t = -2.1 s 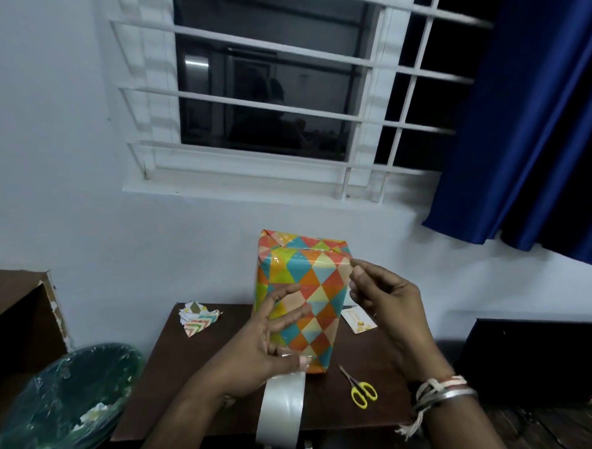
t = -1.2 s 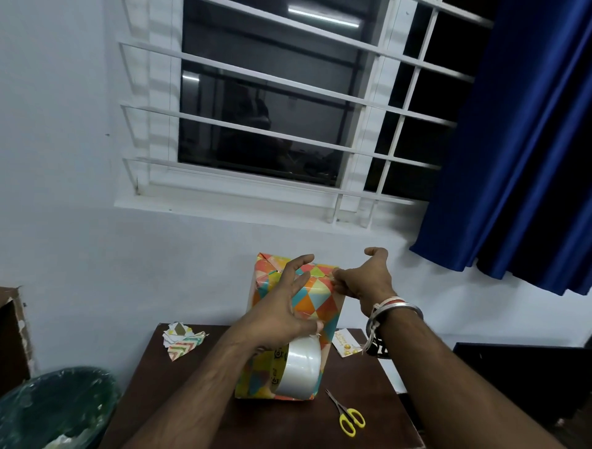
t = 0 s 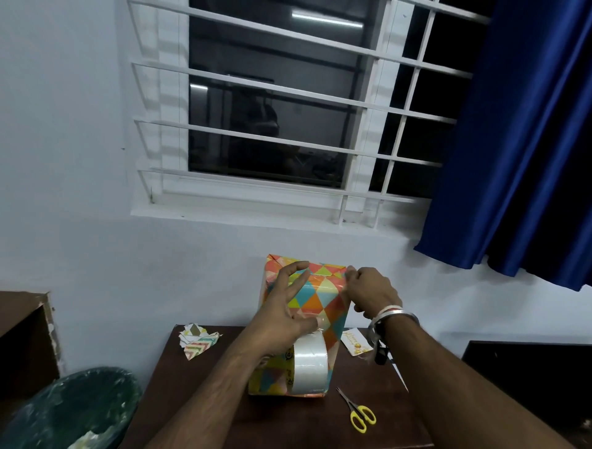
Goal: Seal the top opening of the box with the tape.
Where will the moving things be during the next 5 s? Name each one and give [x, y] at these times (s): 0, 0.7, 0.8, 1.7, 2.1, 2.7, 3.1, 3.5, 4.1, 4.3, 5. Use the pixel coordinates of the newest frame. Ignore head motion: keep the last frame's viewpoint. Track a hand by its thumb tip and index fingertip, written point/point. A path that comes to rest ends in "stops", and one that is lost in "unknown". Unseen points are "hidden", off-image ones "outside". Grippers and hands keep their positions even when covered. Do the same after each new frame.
gift box in colorful diamond-pattern paper: [302, 320] [303, 318] [303, 318] [297, 327] [300, 324] [288, 305] [300, 319] stops
roll of clear tape: [308, 363] [282, 433] [284, 444] [268, 436] [262, 435] [267, 427] [272, 444] [274, 447] [272, 446] outside outside
left hand: [324, 322]/[313, 265] [296, 390]/[272, 339] [297, 396]/[275, 345] [286, 389]/[262, 338] [275, 387]/[252, 342] [276, 382]/[231, 320] [285, 399]/[246, 327] [285, 400]/[253, 333] [281, 398]/[253, 355] [285, 406]/[258, 371] [303, 418]/[281, 382]
right hand: [350, 267]/[352, 287] [286, 384]/[281, 364] [285, 394]/[279, 377] [258, 321]/[245, 292] [269, 302]/[264, 290] [313, 346]/[323, 322] [316, 370]/[320, 339] [315, 371]/[322, 339] [313, 378]/[345, 331] [310, 396]/[335, 354] [296, 396]/[293, 403]

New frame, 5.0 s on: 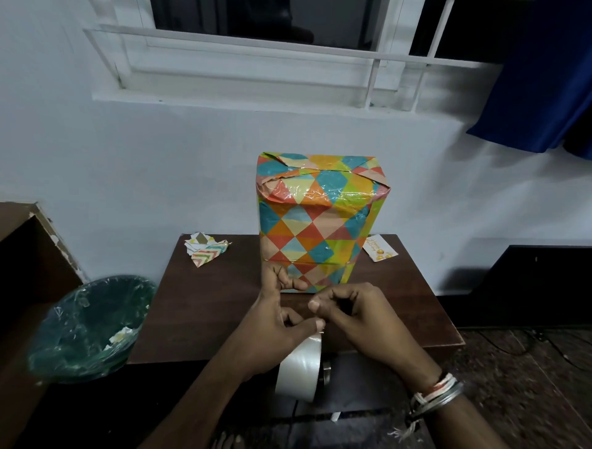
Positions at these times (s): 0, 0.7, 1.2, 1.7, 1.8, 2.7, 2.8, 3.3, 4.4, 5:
roll of clear tape: [300, 368] [313, 366] [315, 372] [309, 384] [311, 375] [298, 363] [296, 364] [292, 365] [291, 379] [287, 380]
yellow-handled scissors: hidden hidden hidden hidden hidden [380, 317] [382, 319] [376, 341] [365, 355] [356, 353]
left hand: [321, 323]/[294, 286] [324, 328]/[304, 296] [332, 329]/[312, 274] [329, 333]/[315, 274] [326, 324]/[312, 270] [312, 308]/[323, 293] [315, 312]/[323, 290] [319, 324]/[324, 283] [323, 340]/[333, 297] [320, 339]/[331, 295]
right hand: [312, 301]/[309, 308] [326, 297]/[324, 297] [331, 292]/[331, 292] [334, 296]/[348, 298] [343, 302]/[359, 307] [383, 322]/[394, 314] [379, 329]/[388, 322] [364, 347]/[359, 351] [352, 359]/[344, 367] [345, 356]/[335, 364]

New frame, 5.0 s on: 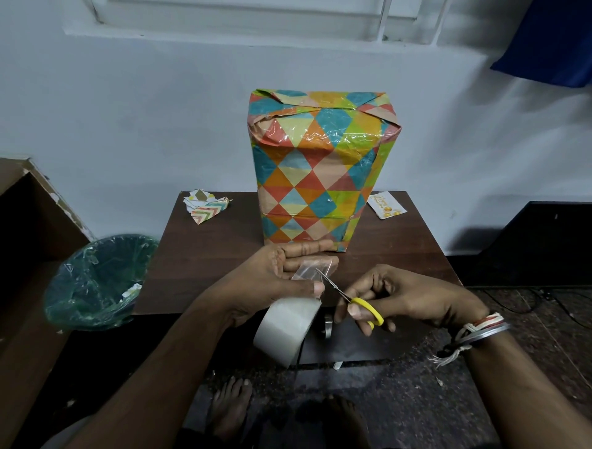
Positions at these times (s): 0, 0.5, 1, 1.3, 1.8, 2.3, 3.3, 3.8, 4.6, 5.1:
roll of clear tape: [286, 331] [285, 332] [287, 332] [289, 323] [290, 320] [292, 325] [320, 249] [329, 235] [348, 232] [345, 239]
yellow-handled scissors: [355, 304] [354, 304] [356, 292] [366, 273] [363, 277] [374, 281] stops
short strip of clear tape: hidden hidden [325, 251] [319, 245] [320, 239] [312, 232] [385, 78] [372, 106] [361, 123] [367, 114]
left hand: [320, 292]/[332, 249] [320, 295]/[334, 251] [317, 291]/[327, 232] [312, 283]/[315, 219] [313, 280]/[313, 215] [321, 279]/[320, 202] [358, 193]/[333, 50] [363, 186]/[337, 53] [378, 185]/[356, 60] [373, 188]/[350, 79]
right hand: [345, 309]/[335, 316] [344, 307]/[334, 315] [346, 301]/[333, 294] [365, 279]/[376, 275] [383, 269]/[375, 264] [326, 233]/[322, 235] [406, 59]/[402, 74] [377, 92]/[376, 103] [361, 119]/[373, 118] [380, 101]/[375, 110]

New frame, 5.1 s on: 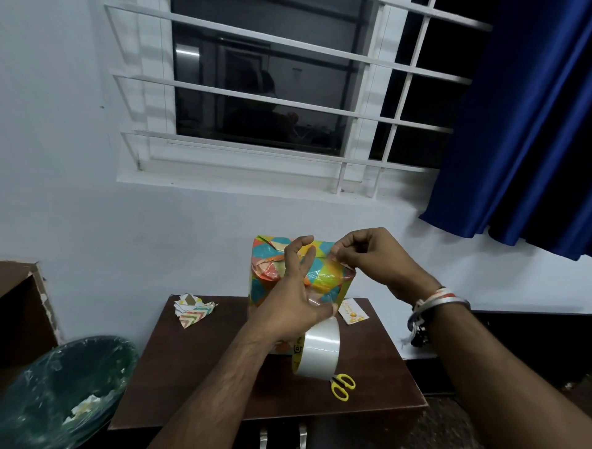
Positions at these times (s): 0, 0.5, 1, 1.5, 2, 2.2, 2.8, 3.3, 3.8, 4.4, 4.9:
roll of clear tape: [316, 349] [315, 342] [307, 338] [306, 345] [317, 354] [316, 359] [308, 363] [296, 368] [283, 410] [288, 412] [288, 423]
left hand: [335, 310]/[318, 239] [333, 305]/[320, 237] [324, 298]/[307, 236] [326, 307]/[313, 240] [335, 315]/[325, 244] [334, 320]/[322, 245] [336, 325]/[312, 247] [307, 325]/[279, 267] [300, 366]/[275, 310] [306, 386]/[296, 337] [308, 385]/[296, 342]
right hand: [337, 251]/[334, 256] [337, 250]/[335, 254] [344, 241]/[341, 249] [331, 246]/[333, 254] [330, 252]/[336, 256] [328, 254]/[349, 243] [340, 245]/[342, 246] [344, 250]/[351, 246] [284, 354]/[282, 351] [296, 353]/[293, 352] [308, 346]/[307, 346]

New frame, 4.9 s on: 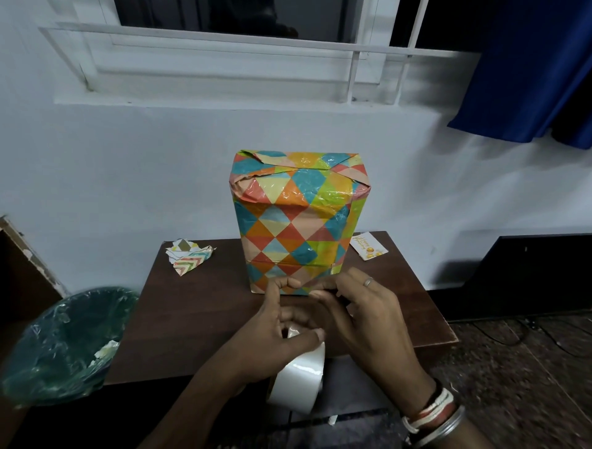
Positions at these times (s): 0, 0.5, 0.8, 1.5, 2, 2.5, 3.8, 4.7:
roll of clear tape: [298, 378] [297, 377] [289, 379] [278, 374] [275, 379] [276, 387] [283, 398] [279, 376]
yellow-handled scissors: [357, 331] [357, 331] [357, 331] [353, 332] [355, 365] [346, 363] [333, 355] [341, 314]
short strip of clear tape: hidden hidden hidden hidden hidden hidden [317, 315] [303, 290]
left hand: [320, 335]/[303, 286] [319, 333]/[296, 271] [315, 337]/[299, 279] [303, 330]/[299, 276] [303, 338]/[303, 276] [306, 342]/[308, 280] [313, 355]/[316, 285] [304, 333]/[299, 265]
right hand: [317, 290]/[316, 290] [315, 293]/[315, 289] [344, 295]/[353, 293] [353, 336]/[362, 327] [346, 367]/[341, 377] [337, 372]/[336, 374] [325, 361]/[327, 369] [331, 293]/[337, 298]

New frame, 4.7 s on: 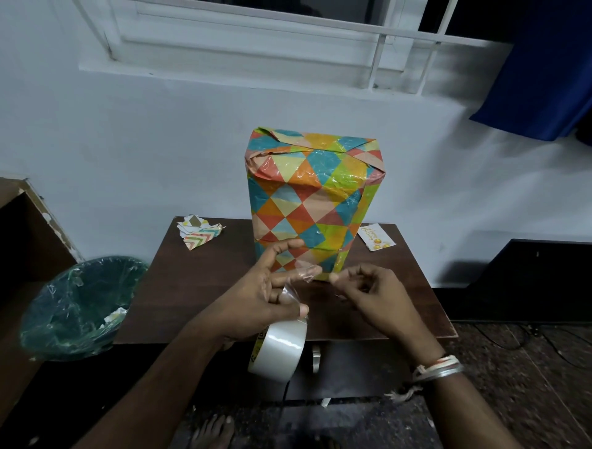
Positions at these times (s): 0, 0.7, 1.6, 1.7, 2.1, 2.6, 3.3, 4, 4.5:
roll of clear tape: [278, 350] [282, 349] [281, 341] [280, 340] [281, 348] [283, 347] [287, 350] [277, 341] [272, 325]
short strip of clear tape: [308, 271] [313, 273] [318, 271] [318, 272] [323, 277] [326, 267] [329, 269] [319, 273] [358, 230]
left hand: [306, 312]/[307, 247] [310, 312]/[315, 248] [305, 297]/[316, 260] [305, 296]/[315, 260] [307, 308]/[320, 275] [308, 306]/[319, 271] [309, 308]/[324, 272] [302, 303]/[316, 266] [291, 280]/[286, 241]
right hand: [335, 277]/[341, 283] [324, 273]/[345, 256] [328, 274]/[344, 250] [329, 275]/[340, 249] [328, 278]/[344, 246] [331, 271]/[353, 240] [332, 274]/[356, 238] [331, 274]/[333, 264] [365, 238]/[364, 239]

